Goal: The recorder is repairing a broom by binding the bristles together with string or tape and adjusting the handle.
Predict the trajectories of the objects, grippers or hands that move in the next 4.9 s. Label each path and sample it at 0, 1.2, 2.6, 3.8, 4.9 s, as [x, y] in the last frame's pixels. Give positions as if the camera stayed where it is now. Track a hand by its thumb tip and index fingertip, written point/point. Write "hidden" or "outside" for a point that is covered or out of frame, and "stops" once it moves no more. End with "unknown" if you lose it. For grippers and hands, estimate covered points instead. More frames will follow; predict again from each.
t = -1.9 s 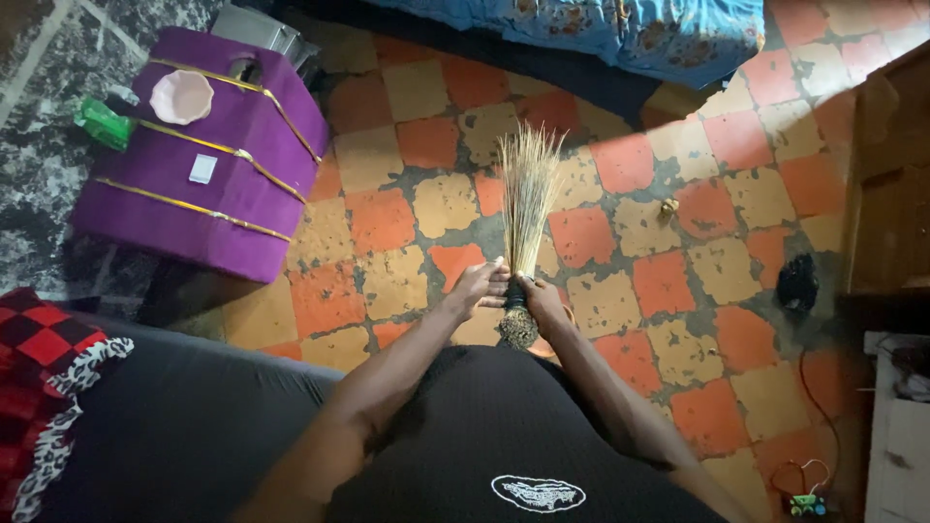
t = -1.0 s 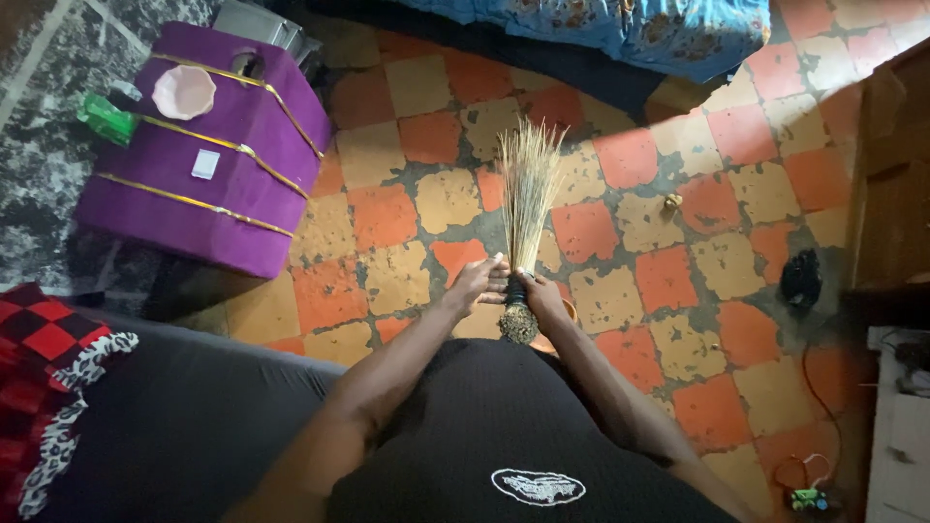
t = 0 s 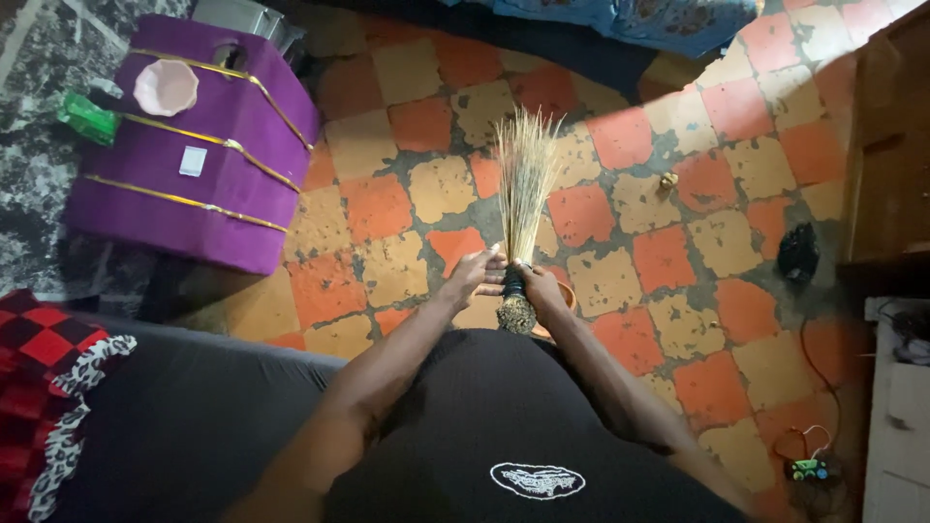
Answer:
straw hand broom with blue-black binding: [520, 227] [519, 230] [523, 229] [515, 207] [514, 173]
left hand: [494, 248]/[502, 260] [492, 249]/[501, 262] [493, 247]/[501, 261] [494, 222]/[501, 232] [499, 204]/[510, 213]
right hand: [517, 261]/[512, 269] [516, 263]/[510, 269] [515, 262]/[510, 271] [507, 235]/[497, 239] [509, 206]/[502, 209]

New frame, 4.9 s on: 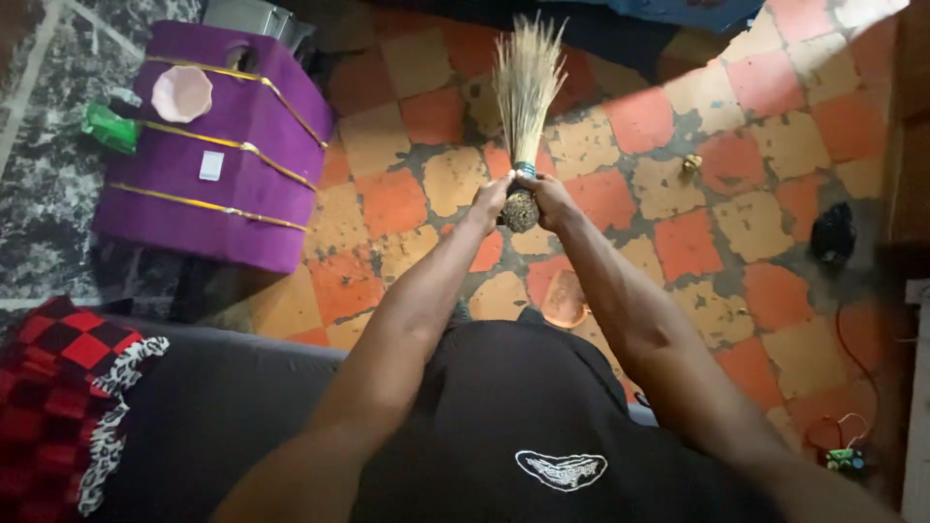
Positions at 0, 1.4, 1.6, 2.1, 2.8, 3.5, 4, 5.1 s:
straw hand broom with blue-black binding: [525, 137] [533, 128] [532, 130] [529, 136] [528, 124] [588, 156] [570, 172] [525, 159]
left hand: [511, 171]/[523, 180] [526, 162]/[537, 171] [525, 161]/[538, 170] [522, 167]/[533, 177] [526, 167]/[523, 171] [506, 224]/[509, 188] [443, 165]/[448, 175] [519, 162]/[539, 163]
right hand: [521, 169]/[514, 174] [531, 158]/[524, 163] [529, 158]/[522, 165] [522, 160]/[516, 168] [529, 167]/[524, 177] [541, 185]/[532, 165] [540, 187]/[543, 160] [549, 151]/[543, 143]

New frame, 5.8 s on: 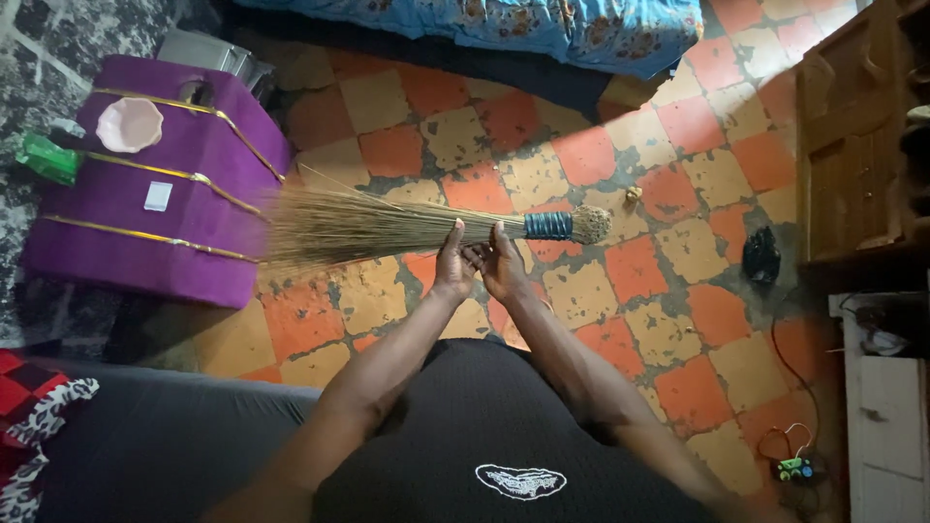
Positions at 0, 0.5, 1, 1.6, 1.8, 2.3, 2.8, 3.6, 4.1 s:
straw hand broom with blue-black binding: [453, 227] [449, 227] [475, 226] [494, 228] [501, 230] [499, 234] [494, 249] [461, 239] [470, 236]
left hand: [457, 224]/[470, 228] [453, 223]/[473, 229] [468, 230]/[471, 249] [435, 183]/[443, 187] [435, 187]/[445, 204] [450, 205]/[452, 221] [453, 215]/[464, 230] [456, 228]/[465, 207] [471, 227]/[469, 199]
right hand: [502, 225]/[485, 224] [503, 223]/[483, 221] [496, 221]/[495, 209] [475, 237]/[486, 209] [478, 242]/[481, 209] [458, 262]/[459, 212] [460, 268]/[463, 230] [474, 233]/[465, 213] [484, 229]/[475, 216]

